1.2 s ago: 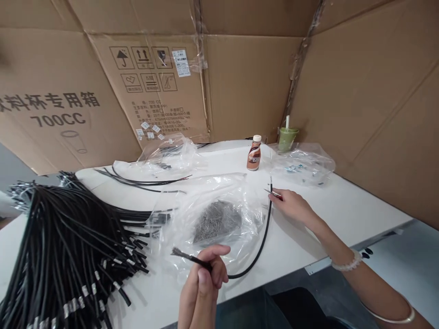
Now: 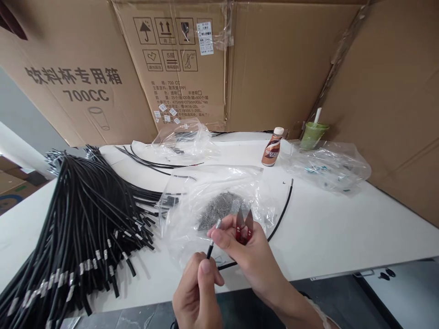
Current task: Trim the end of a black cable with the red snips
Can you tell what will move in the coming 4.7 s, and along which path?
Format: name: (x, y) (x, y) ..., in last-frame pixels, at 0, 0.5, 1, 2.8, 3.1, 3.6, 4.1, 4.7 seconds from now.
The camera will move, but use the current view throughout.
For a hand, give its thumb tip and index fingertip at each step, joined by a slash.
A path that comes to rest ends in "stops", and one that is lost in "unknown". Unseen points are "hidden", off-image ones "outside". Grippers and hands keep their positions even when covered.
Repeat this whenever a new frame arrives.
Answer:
black cable with stripped end: (272, 234) (273, 242) (279, 224) hidden (274, 239) (275, 227) (252, 275) (287, 273)
red-handled snips: (244, 228) (231, 260) (253, 255) (269, 310) (273, 312) (240, 315) (202, 253) (223, 228)
right hand: (208, 231)/(213, 238) (214, 236)/(215, 255) (226, 232)/(218, 210) (232, 270)/(232, 251) (246, 262)/(238, 256) (260, 272)/(252, 287) (224, 243)/(232, 249) (222, 301)/(243, 281)

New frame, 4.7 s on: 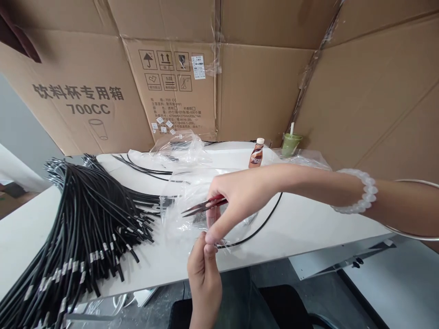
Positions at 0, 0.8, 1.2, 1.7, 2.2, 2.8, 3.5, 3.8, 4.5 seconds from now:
black cable with stripped end: (252, 235) (250, 232) (243, 235) (277, 199) (217, 253) (211, 254) (283, 203) (278, 208) (279, 215)
red-handled snips: (209, 204) (209, 210) (224, 202) (220, 215) (217, 220) (211, 225) (217, 219) (216, 224) (214, 237)
left hand: (208, 241)/(221, 247) (209, 255)/(223, 259) (201, 255)/(216, 259) (204, 255)/(211, 255) (202, 253)/(213, 263) (202, 253)/(209, 252) (214, 250)/(209, 238) (207, 245)/(197, 251) (201, 260)/(196, 272)
right hand: (208, 240)/(222, 236) (217, 236)/(218, 236) (213, 235)/(219, 241) (216, 252)/(219, 253) (222, 268)/(223, 254) (220, 247)/(226, 246) (216, 257)/(219, 248) (212, 255)/(219, 252) (210, 264)/(215, 259)

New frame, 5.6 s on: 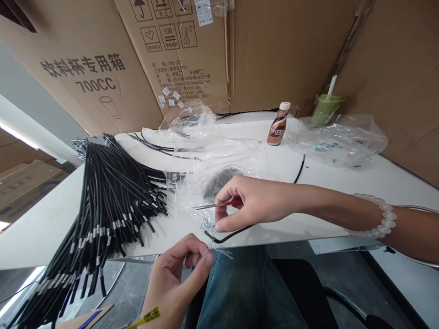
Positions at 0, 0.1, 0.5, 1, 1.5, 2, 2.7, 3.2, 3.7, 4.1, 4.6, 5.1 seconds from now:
black cable with stripped end: (240, 230) (240, 231) (225, 243) (226, 248) (276, 215) (275, 217) (274, 213) (275, 210) (273, 211) (271, 211) (273, 207) (274, 208)
red-handled snips: (223, 204) (223, 204) (226, 209) (224, 216) (273, 234) (259, 261) (266, 246) (264, 247) (263, 251) (265, 250) (263, 246) (261, 249)
left hand: (216, 248)/(207, 261) (212, 250)/(204, 265) (197, 270)/(204, 253) (218, 246)/(212, 263) (220, 253)/(210, 263) (222, 254)/(216, 262) (202, 222)/(200, 243) (232, 255)/(222, 260) (214, 245)/(218, 255) (216, 235)/(219, 248) (220, 248)/(223, 257) (233, 252)/(232, 255)
right hand: (220, 239)/(223, 230) (221, 238)/(224, 231) (222, 240)/(227, 236) (221, 242)/(230, 240) (246, 230)/(234, 230) (227, 252)/(222, 258) (237, 241)/(235, 250) (236, 243)/(233, 254) (236, 245)/(232, 257) (235, 250)/(235, 263) (238, 245)/(236, 254) (233, 247)/(233, 257)

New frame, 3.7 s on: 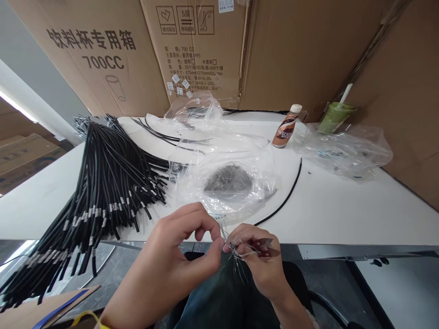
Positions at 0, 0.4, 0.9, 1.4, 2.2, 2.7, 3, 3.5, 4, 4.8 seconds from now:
black cable with stripped end: (276, 210) (275, 210) (277, 207) (277, 208) (276, 205) (277, 202) (277, 201) (275, 200) (276, 201) (271, 203)
red-handled snips: (261, 249) (263, 248) (262, 244) (259, 247) (255, 248) (253, 245) (250, 247) (248, 250) (250, 247) (247, 257)
left hand: (213, 237)/(216, 248) (216, 228)/(219, 241) (220, 241)/(221, 250) (232, 247)/(230, 250) (233, 239)/(226, 245) (225, 235)/(220, 243) (218, 238)/(214, 248) (214, 235)/(210, 248) (213, 235)/(211, 248) (220, 239)/(217, 249)
right hand: (235, 240)/(229, 252) (234, 245)/(231, 258) (236, 240)/(234, 249) (231, 242)/(230, 252) (235, 232)/(230, 243) (237, 229)/(230, 239) (234, 230)/(227, 243) (230, 234)/(225, 244) (230, 233)/(226, 243) (232, 240)/(225, 248)

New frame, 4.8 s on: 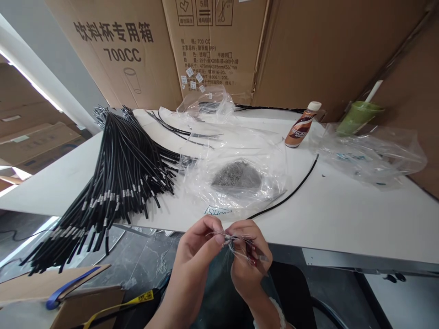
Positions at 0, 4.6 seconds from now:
black cable with stripped end: (281, 201) (284, 184)
red-handled snips: (252, 252) (261, 222)
left hand: (226, 231)/(222, 241) (208, 237)/(212, 252)
right hand: (238, 234)/(230, 241) (242, 216)/(235, 221)

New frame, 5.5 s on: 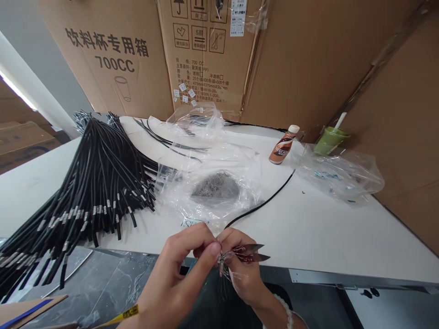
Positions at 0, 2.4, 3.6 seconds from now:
red-handled snips: (246, 253) (255, 257) (250, 255)
left hand: (220, 243)/(212, 272) (186, 261)/(189, 240) (228, 246)/(220, 253)
right hand: (221, 252)/(219, 263) (232, 248)/(224, 255) (230, 243)/(222, 252)

